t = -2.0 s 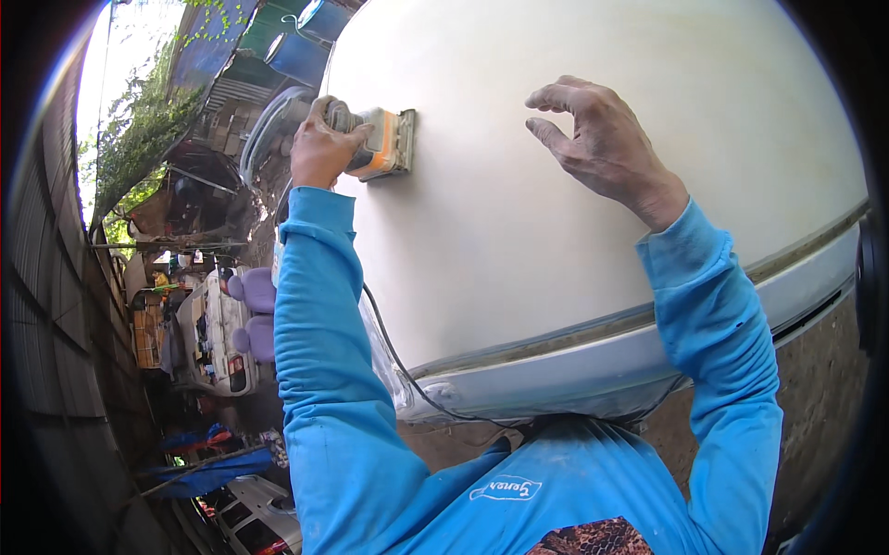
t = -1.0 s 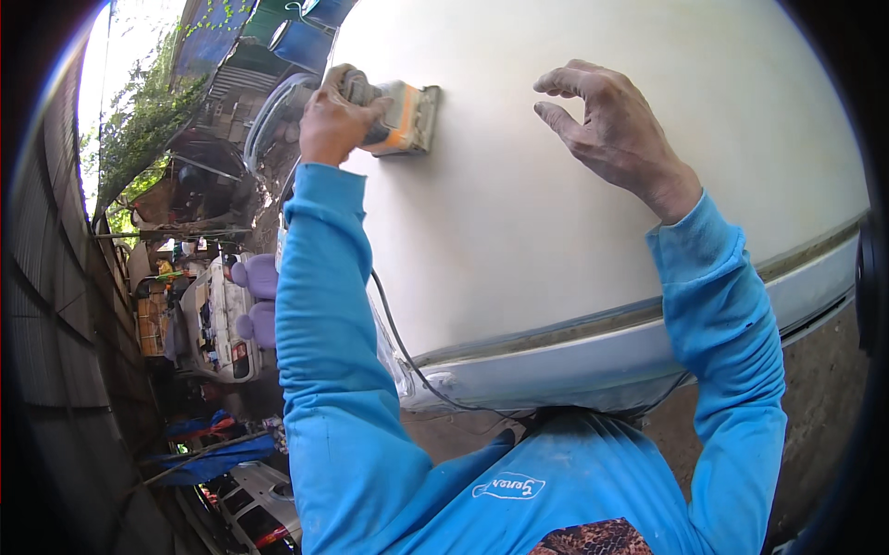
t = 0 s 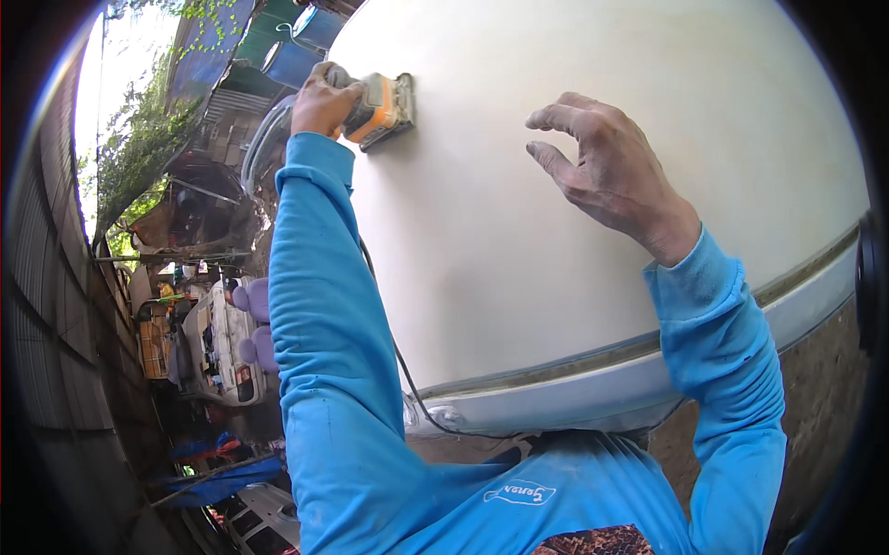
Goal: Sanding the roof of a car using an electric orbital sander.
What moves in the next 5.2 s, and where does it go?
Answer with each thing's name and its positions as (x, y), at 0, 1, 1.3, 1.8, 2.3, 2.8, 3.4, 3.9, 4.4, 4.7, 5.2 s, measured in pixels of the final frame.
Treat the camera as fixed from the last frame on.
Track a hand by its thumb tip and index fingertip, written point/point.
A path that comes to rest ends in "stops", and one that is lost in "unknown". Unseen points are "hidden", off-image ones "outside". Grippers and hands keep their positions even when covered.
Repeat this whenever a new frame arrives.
orange and grey electric orbital sander: (374, 108) (370, 115) (353, 130) (352, 141) (404, 89) (333, 142) (355, 132) (374, 78) (320, 157) (314, 174) (379, 66)
left hand: (362, 87)/(334, 66) (357, 92)/(326, 75) (340, 106)/(308, 95) (337, 120)/(305, 105) (392, 69)/(354, 45) (322, 122)/(296, 111) (340, 110)/(308, 99) (362, 57)/(332, 40) (309, 137)/(288, 134) (304, 153)/(284, 152) (366, 44)/(339, 32)

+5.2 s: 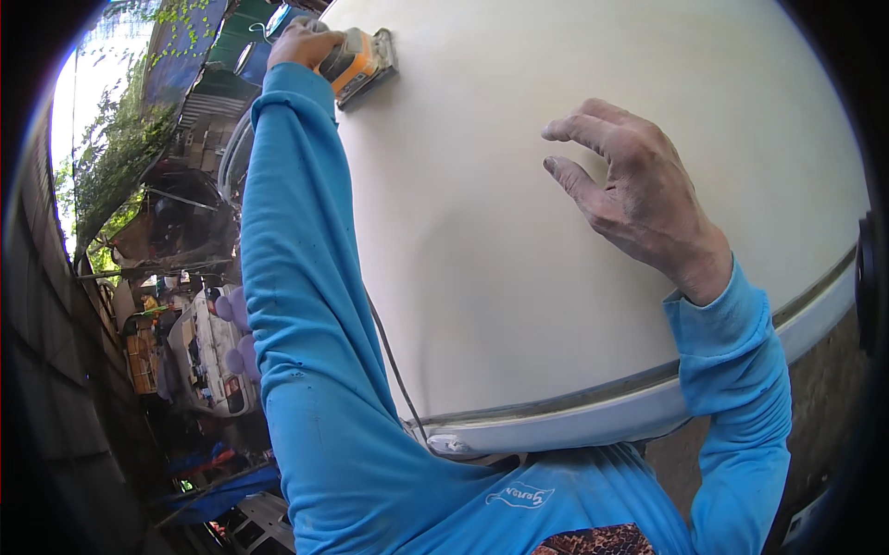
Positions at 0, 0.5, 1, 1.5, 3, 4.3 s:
orange and grey electric orbital sander: (354, 62) (355, 66) (294, 208) (342, 130) (332, 139) (461, 31)
left hand: (339, 39)/(310, 28) (341, 42)/(312, 31) (278, 191)/(260, 188) (324, 109)/(285, 94) (315, 118)/(278, 105) (451, 0)/outside

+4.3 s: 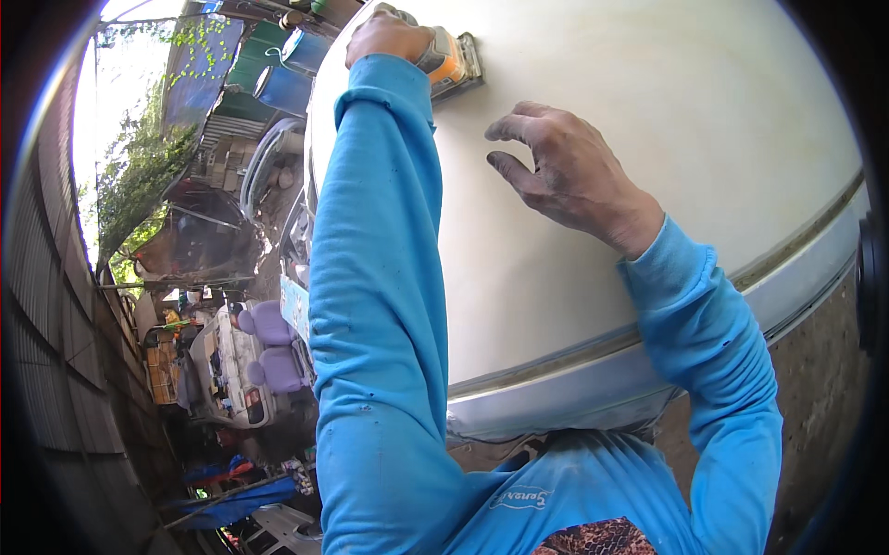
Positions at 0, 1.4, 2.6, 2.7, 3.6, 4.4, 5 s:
orange and grey electric orbital sander: (440, 58) (323, 217) (475, 65) (471, 66) (381, 137) (337, 206) (463, 84)
left hand: (428, 34)/(391, 25) (306, 199)/(288, 194) (465, 41)/(420, 13) (460, 42)/(418, 13) (366, 116)/(328, 99) (321, 188)/(290, 181) (452, 55)/(410, 32)
right hand: (501, 155)/(499, 133) (496, 144)/(496, 129) (549, 53)/(550, 41) (549, 54)/(552, 43) (552, 62)/(553, 51) (550, 53)/(550, 41) (552, 51)/(553, 40)

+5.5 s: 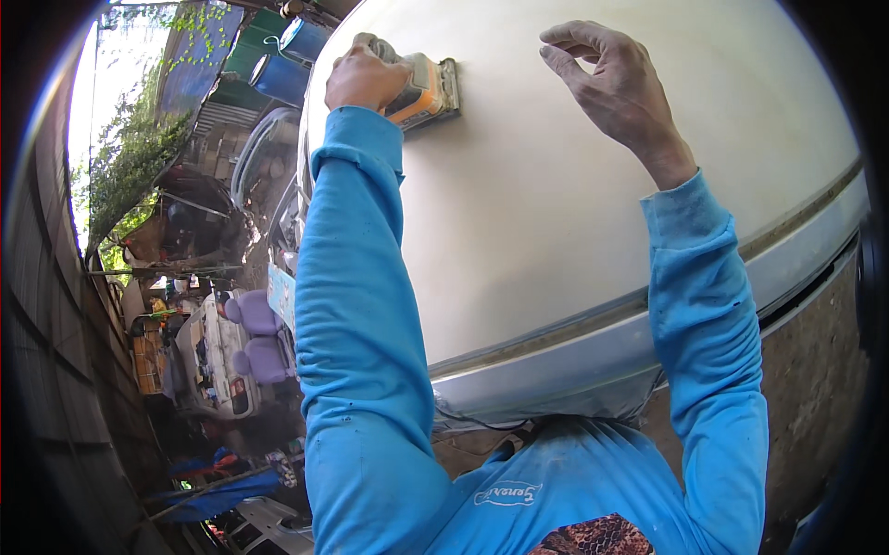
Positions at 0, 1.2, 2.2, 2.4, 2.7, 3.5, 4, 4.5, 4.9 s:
orange and grey electric orbital sander: (415, 87) (362, 170) (443, 132) (397, 160) (357, 202) (485, 102) (381, 185) (343, 216) (328, 244)
left hand: (405, 65)/(364, 46) (350, 148)/(312, 136) (360, 321)/(355, 307) (356, 310)/(350, 296) (351, 282)/(344, 268) (364, 277)/(357, 264) (367, 276)/(359, 265) (362, 280)/(351, 267) (346, 259)/(271, 245)
right hand: (546, 48)/(547, 40) (533, 46)/(536, 35) (422, 114)/(398, 76) (372, 152)/(352, 120) (325, 196)/(317, 166) (455, 85)/(447, 47) (356, 174)/(340, 148) (319, 210)/(308, 186) (326, 204)/(323, 192)

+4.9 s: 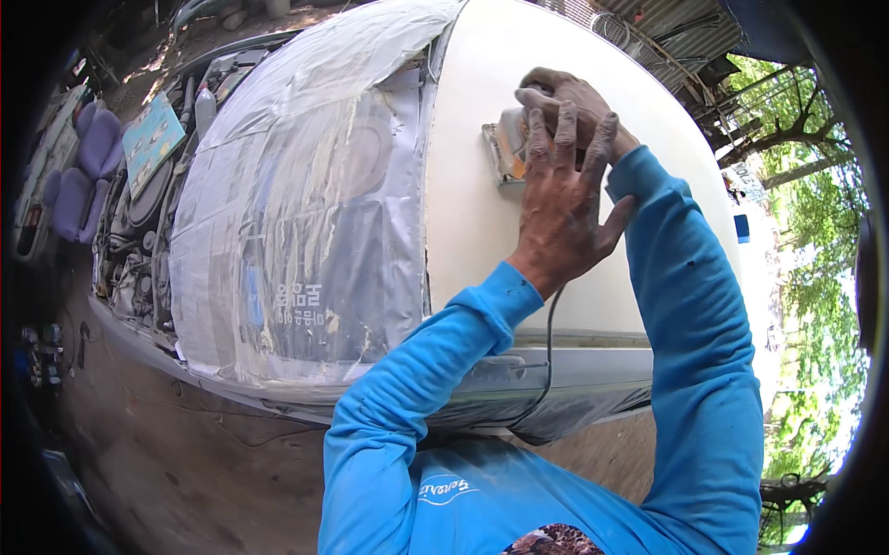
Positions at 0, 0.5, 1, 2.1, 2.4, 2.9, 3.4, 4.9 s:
orange and grey electric orbital sander: (517, 140) (488, 123) (490, 178) (457, 140) (465, 234) (521, 238) (500, 86) (502, 211)
left hand: (626, 202)/(607, 115) (566, 148)/(559, 73) (608, 193)/(607, 128) (506, 66)/(504, 58) (522, 184)/(516, 147) (560, 211)/(519, 149) (511, 64)/(507, 38) (492, 198)/(499, 147)
right hand: (527, 109)/(515, 95) (490, 69)/(492, 69) (507, 159)/(490, 135) (415, 96)/(412, 73) (415, 201)/(414, 179) (513, 173)/(502, 149) (626, 209)/(630, 193) (616, 204)/(617, 192)

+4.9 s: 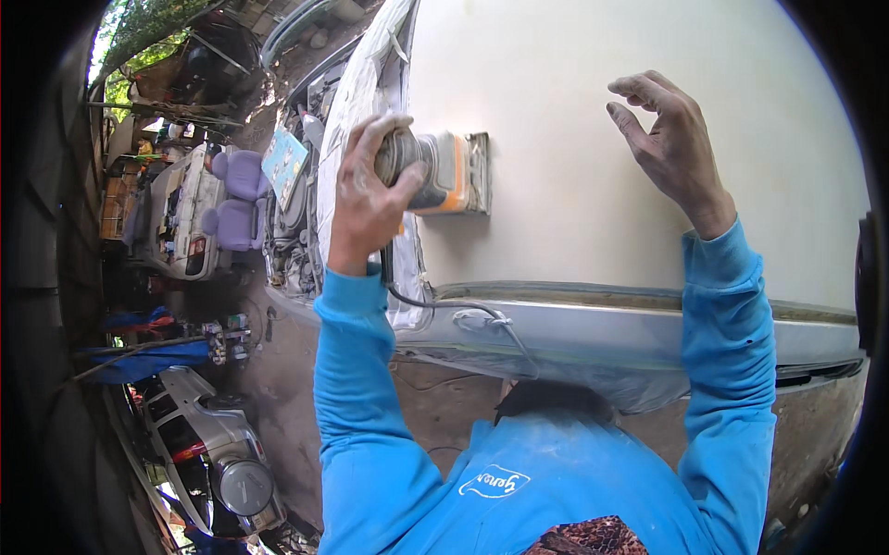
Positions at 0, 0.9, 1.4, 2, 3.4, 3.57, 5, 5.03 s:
orange and grey electric orbital sander: (438, 172) (428, 44) (432, 76) (447, 241) (495, 250) (500, 212) (519, 98) (523, 111)
left hand: (416, 166)/(406, 120) (412, 19)/outside (413, 52)/(406, 27) (426, 243)/(413, 191) (472, 248)/(467, 190) (477, 217)/(473, 159) (502, 68)/(505, 36) (511, 83)/(510, 45)
right hand: (614, 104)/(615, 87) (627, 110)/(628, 92) (626, 102)/(627, 87) (622, 99)/(625, 87) (623, 94)/(627, 82) (626, 97)/(630, 85) (629, 77)/(634, 57) (614, 82)/(619, 56)

